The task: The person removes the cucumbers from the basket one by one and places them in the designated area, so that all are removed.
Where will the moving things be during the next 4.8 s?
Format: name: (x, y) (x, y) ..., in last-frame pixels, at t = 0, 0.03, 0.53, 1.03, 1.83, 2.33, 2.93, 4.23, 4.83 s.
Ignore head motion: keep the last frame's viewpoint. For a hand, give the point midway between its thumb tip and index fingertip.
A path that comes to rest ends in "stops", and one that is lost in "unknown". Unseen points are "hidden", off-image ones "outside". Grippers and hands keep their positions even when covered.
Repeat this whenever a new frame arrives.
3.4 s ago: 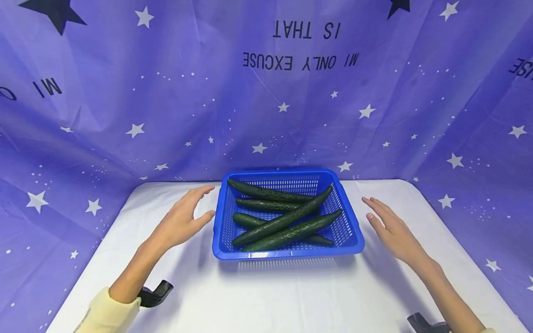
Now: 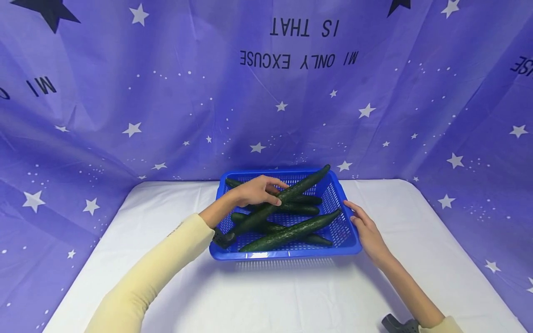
dark green cucumber: (276, 203) (276, 201) (254, 182) (200, 197) (184, 227) (184, 236) stops
left hand: (284, 196) (283, 195) (256, 177) (203, 187) (184, 213) (184, 222) (183, 224) (181, 221) (209, 198)

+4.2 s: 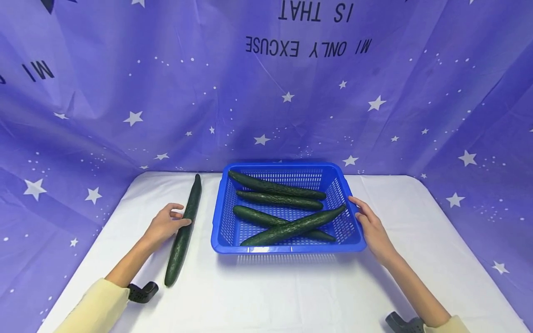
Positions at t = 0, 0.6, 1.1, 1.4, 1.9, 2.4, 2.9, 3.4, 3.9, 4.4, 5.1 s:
dark green cucumber: (293, 228) (293, 228) (293, 228) (293, 228) (293, 228) (294, 228) (295, 227) (295, 210) (279, 173) (219, 169) (177, 197)
left hand: (183, 214) (211, 191) (269, 195) (286, 202) (298, 212) (301, 224) (301, 226) (300, 207) (282, 168) (223, 157) (181, 181)

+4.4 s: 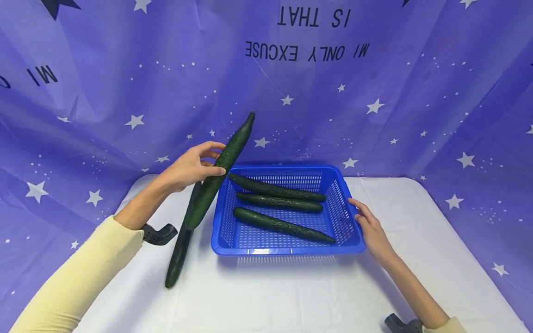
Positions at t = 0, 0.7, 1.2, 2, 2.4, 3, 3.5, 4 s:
dark green cucumber: (219, 171) (177, 200) (171, 218) (172, 225) stops
left hand: (224, 160) (181, 184) (173, 201) (176, 208) (176, 209) (175, 208) (190, 188) (238, 180)

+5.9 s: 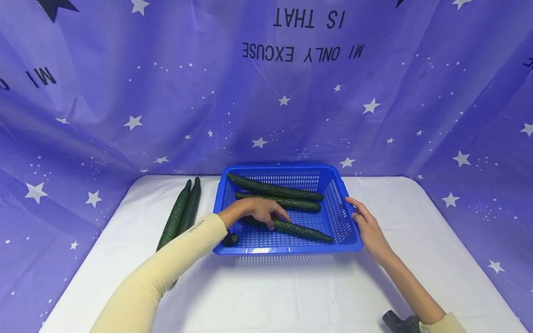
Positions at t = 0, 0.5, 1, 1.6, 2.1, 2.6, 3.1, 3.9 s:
dark green cucumber: (281, 226) (283, 215) (267, 187) (213, 185) (173, 196) (155, 211) (157, 221) (159, 223)
left hand: (281, 228) (284, 217) (270, 187) (216, 183) (177, 190) (158, 203) (159, 213) (161, 216)

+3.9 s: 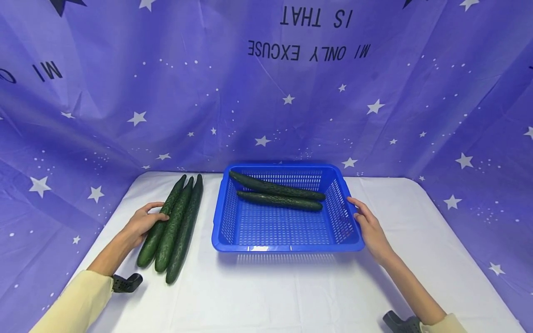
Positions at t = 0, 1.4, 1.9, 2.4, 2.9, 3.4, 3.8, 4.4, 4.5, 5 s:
left hand: (163, 213) (166, 199) (196, 178) (242, 172) (268, 179) (276, 185) stops

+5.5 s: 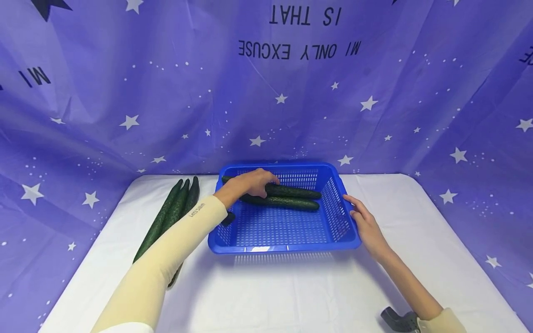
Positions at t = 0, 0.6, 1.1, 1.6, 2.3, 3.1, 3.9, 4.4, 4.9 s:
dark green cucumber: (271, 190) (259, 181) (221, 176) (167, 194) (141, 221) (142, 229) stops
left hand: (272, 190) (258, 182) (213, 181) (164, 191) (140, 216) (144, 222) (143, 224) (140, 220) (157, 192)

